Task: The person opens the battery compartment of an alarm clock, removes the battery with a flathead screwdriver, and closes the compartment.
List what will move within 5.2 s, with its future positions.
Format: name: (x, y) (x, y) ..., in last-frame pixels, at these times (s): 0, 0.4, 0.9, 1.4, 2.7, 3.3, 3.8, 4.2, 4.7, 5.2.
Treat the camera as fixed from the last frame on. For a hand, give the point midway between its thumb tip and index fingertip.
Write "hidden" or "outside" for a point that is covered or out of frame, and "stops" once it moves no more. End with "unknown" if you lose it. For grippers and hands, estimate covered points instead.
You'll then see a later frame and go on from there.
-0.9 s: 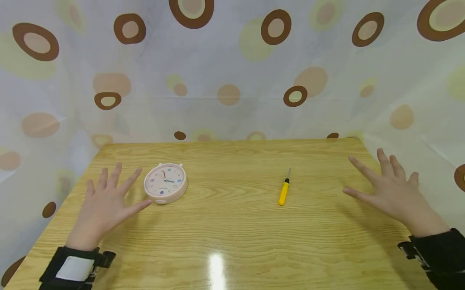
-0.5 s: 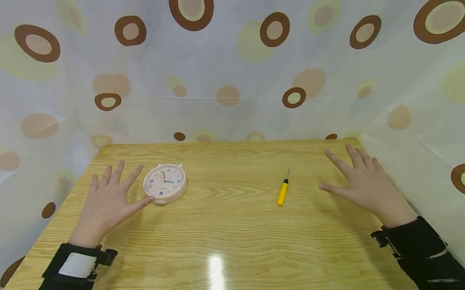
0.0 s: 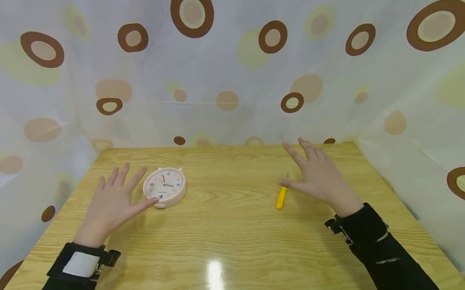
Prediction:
round pink alarm clock: (165, 187) (165, 187) (165, 187) (165, 187) (165, 186) (174, 190) (189, 191) (201, 192) (218, 195) (230, 197)
right hand: (285, 162) (257, 164) (214, 177) (192, 179) (189, 183) (198, 186) (211, 187) (222, 187) (238, 190) (250, 192)

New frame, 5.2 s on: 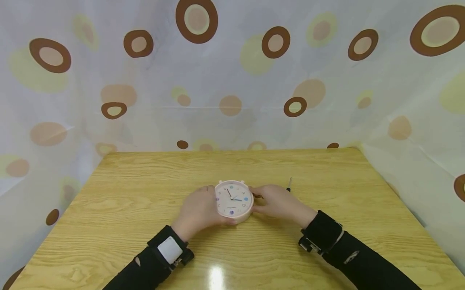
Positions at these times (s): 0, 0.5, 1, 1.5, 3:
left hand: (230, 206) (237, 208) (237, 208) (231, 191) (233, 184)
right hand: (253, 196) (260, 198) (262, 198) (260, 189) (257, 185)

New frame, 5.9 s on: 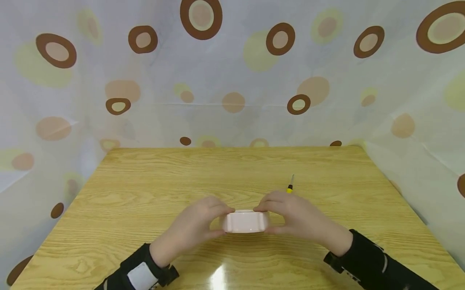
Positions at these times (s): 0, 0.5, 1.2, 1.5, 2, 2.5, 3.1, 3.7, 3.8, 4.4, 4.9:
round pink alarm clock: (246, 222) (246, 231) (245, 235) stops
small pink battery cover: hidden (245, 229) (245, 240) stops
left hand: (236, 221) (237, 234) (237, 238) (237, 237) (237, 244) (236, 245) (236, 243) (241, 241) (242, 239) (244, 232) (245, 230)
right hand: (264, 219) (262, 235) (263, 246) (261, 243) (263, 242) (262, 243) (263, 244) (263, 242) (262, 240) (251, 235) (248, 238)

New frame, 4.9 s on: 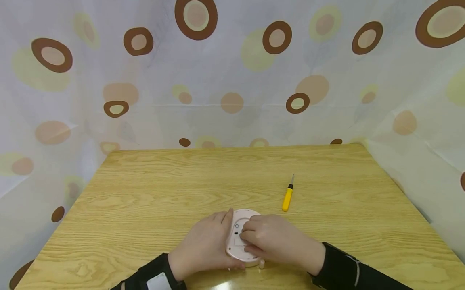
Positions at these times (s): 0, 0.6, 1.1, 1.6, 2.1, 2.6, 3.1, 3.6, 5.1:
small pink battery cover: (239, 242) (240, 243) (239, 243) (239, 242) (239, 241) (254, 231) (268, 222) (282, 213) (311, 217)
right hand: (248, 239) (251, 239) (259, 250) (259, 249) (259, 250) (258, 242) (276, 218) (294, 213) (318, 217)

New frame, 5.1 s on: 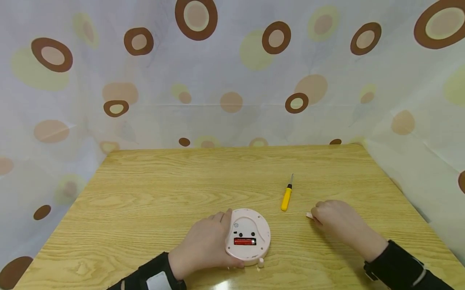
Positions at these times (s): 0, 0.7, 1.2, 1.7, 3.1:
right hand: (317, 216) (317, 217) (317, 218) (310, 208) (288, 196)

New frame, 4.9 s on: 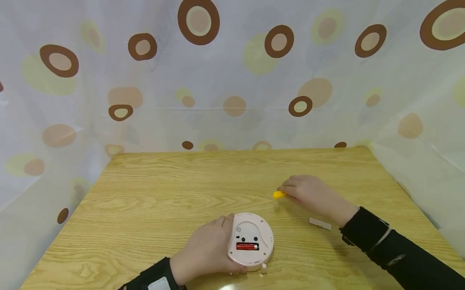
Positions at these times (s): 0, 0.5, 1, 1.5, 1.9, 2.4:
yellow-handled screwdriver: (281, 194) (284, 187) (286, 187) (289, 183) (294, 181) (289, 188)
right hand: (286, 193) (287, 189) (286, 185) (286, 174) (292, 170) (287, 172)

